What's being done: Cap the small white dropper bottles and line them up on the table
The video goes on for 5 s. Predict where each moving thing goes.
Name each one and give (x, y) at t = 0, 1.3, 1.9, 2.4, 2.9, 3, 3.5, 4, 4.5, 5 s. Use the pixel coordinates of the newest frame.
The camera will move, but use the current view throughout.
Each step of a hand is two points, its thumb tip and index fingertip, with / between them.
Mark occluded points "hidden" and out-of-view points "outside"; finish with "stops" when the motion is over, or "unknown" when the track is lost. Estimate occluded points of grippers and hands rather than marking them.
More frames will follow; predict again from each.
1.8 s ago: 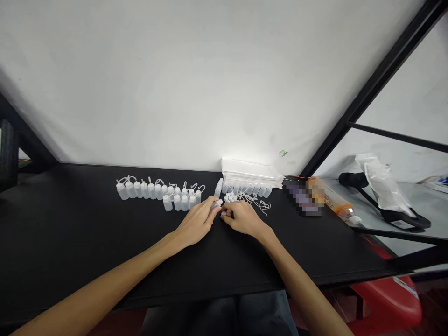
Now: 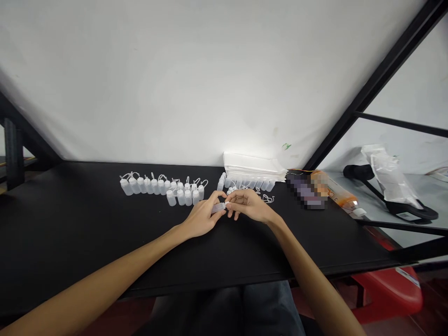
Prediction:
small white dropper bottle: (218, 208) (218, 207) (218, 208) (220, 204) (220, 203) (222, 202) (222, 203) (222, 204) (227, 206) (218, 207)
white tethered dropper cap: (226, 205) (226, 204) (224, 206) (227, 202) (227, 201) (230, 199) (230, 199) (228, 200) (232, 198) (223, 203)
left hand: (224, 210)/(227, 199) (222, 208)/(223, 200) (221, 209)/(224, 198) (222, 203)/(228, 195) (225, 204)/(228, 191) (224, 201)/(228, 193) (225, 204)/(230, 200) (222, 206)/(227, 201) (233, 208)/(234, 207) (228, 204)/(220, 215)
right hand: (226, 206)/(225, 206) (226, 197)/(227, 210) (225, 205)/(223, 206) (228, 205)/(225, 202) (227, 201)/(229, 204) (227, 200)/(227, 199) (228, 201)/(227, 198) (225, 198)/(230, 207) (246, 178)/(240, 190) (235, 192)/(231, 191)

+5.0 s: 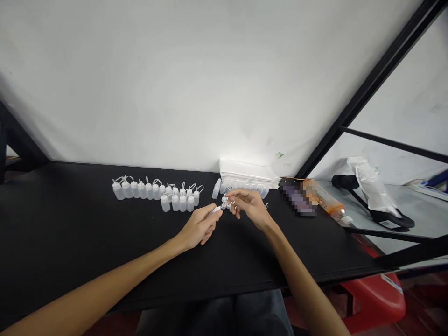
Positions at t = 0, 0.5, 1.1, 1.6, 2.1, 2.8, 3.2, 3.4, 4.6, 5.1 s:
left hand: (223, 210)/(215, 221) (222, 208)/(214, 220) (224, 210)/(215, 222) (225, 212)/(215, 223) (225, 211)/(216, 223) (224, 210)/(217, 221) (227, 206)/(223, 218) (227, 205)/(222, 216) (232, 212)/(225, 220) (221, 216)/(224, 222)
right hand: (230, 198)/(226, 197) (233, 201)/(230, 202) (228, 203)/(224, 204) (227, 203)/(224, 205) (225, 205)/(223, 210) (222, 206)/(219, 211) (224, 201)/(221, 206) (229, 199)/(223, 200) (244, 184)/(239, 186) (248, 186)/(243, 190)

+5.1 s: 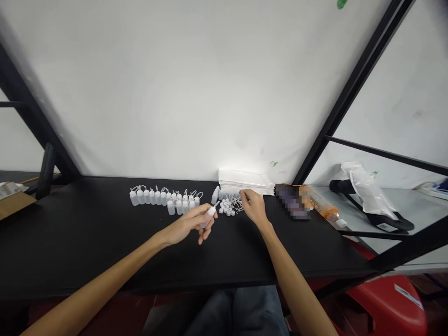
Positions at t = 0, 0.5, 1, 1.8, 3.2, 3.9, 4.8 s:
small white dropper bottle: (208, 217) (140, 199) (162, 207) (166, 206) stops
white tethered dropper cap: (212, 211) (140, 193) (161, 202) (165, 201) stops
left hand: (214, 214)/(218, 220) (147, 201)/(146, 195) (166, 211)/(163, 206) (167, 213)/(164, 204) (216, 224)/(209, 224) (209, 225)/(213, 219) (210, 227)/(214, 221)
right hand: (242, 191)/(239, 195) (245, 190)/(243, 194) (245, 189)/(244, 195) (243, 191)/(242, 196) (214, 212)/(218, 211) (247, 195)/(249, 198) (257, 205)/(258, 206)

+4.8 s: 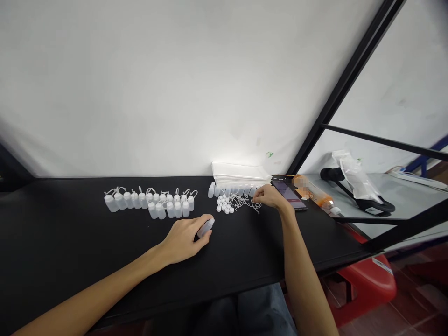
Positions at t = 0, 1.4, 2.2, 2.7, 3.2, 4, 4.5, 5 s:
small white dropper bottle: (205, 228) (208, 222) stops
white tethered dropper cap: (254, 200) (214, 216) (213, 215) stops
left hand: (209, 230)/(213, 223) (212, 225)/(214, 223) (210, 218)/(213, 225) (208, 216)/(209, 228) (207, 211)/(203, 228) (205, 222)/(206, 220) (204, 221)/(206, 218) (205, 219)/(207, 215)
right hand: (256, 200)/(256, 201) (213, 211)/(210, 219) (214, 216)/(208, 214) (211, 212)/(204, 214) (207, 216)/(203, 216) (211, 217)/(208, 215) (211, 217)/(210, 215) (211, 213)/(209, 214)

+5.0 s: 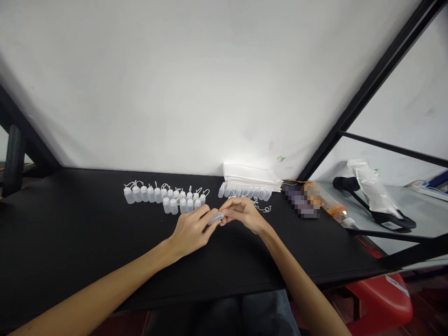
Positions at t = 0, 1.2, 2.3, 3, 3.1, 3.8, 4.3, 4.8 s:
white tethered dropper cap: (222, 216) (221, 212) (220, 217) (220, 214) (220, 216) (224, 228) (223, 221) (222, 220)
left hand: (217, 219)/(218, 215) (216, 216)/(221, 208) (213, 217)/(223, 214) (213, 216)/(219, 210) (213, 217)/(220, 211) (221, 231)/(225, 229) (220, 218)/(221, 227) (221, 218)/(220, 227)
right hand: (224, 213)/(221, 213) (223, 217)/(218, 213) (222, 219)/(221, 216) (223, 215)/(220, 214) (223, 216)/(220, 214) (228, 231)/(220, 228) (226, 220)/(220, 220) (222, 222)/(219, 220)

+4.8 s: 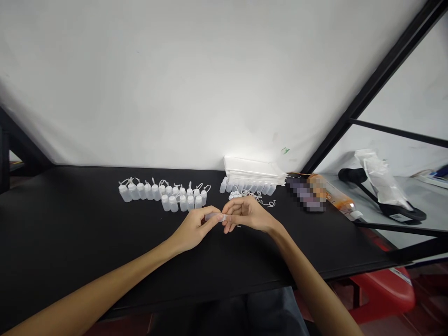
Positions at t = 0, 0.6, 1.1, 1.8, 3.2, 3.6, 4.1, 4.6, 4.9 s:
small white dropper bottle: (214, 217) (215, 214) (215, 214) (216, 217) (215, 213) (215, 214) (218, 216) (216, 209) (216, 210)
white tethered dropper cap: (225, 217) (222, 213) (222, 213) (222, 216) (223, 210) (222, 211) (222, 215) (224, 207) (224, 208)
left hand: (224, 215)/(223, 224) (217, 210)/(222, 218) (217, 214)/(221, 217) (218, 219)/(221, 218) (219, 215)/(225, 208) (217, 215)/(224, 209) (216, 216)/(223, 212) (220, 211)/(225, 205) (220, 212)/(225, 209)
right hand: (226, 220)/(222, 217) (221, 215)/(222, 212) (222, 213)/(225, 212) (225, 215)/(228, 214) (223, 214)/(222, 213) (221, 213)/(222, 213) (222, 218)/(224, 215) (225, 210)/(223, 207) (223, 213)/(219, 212)

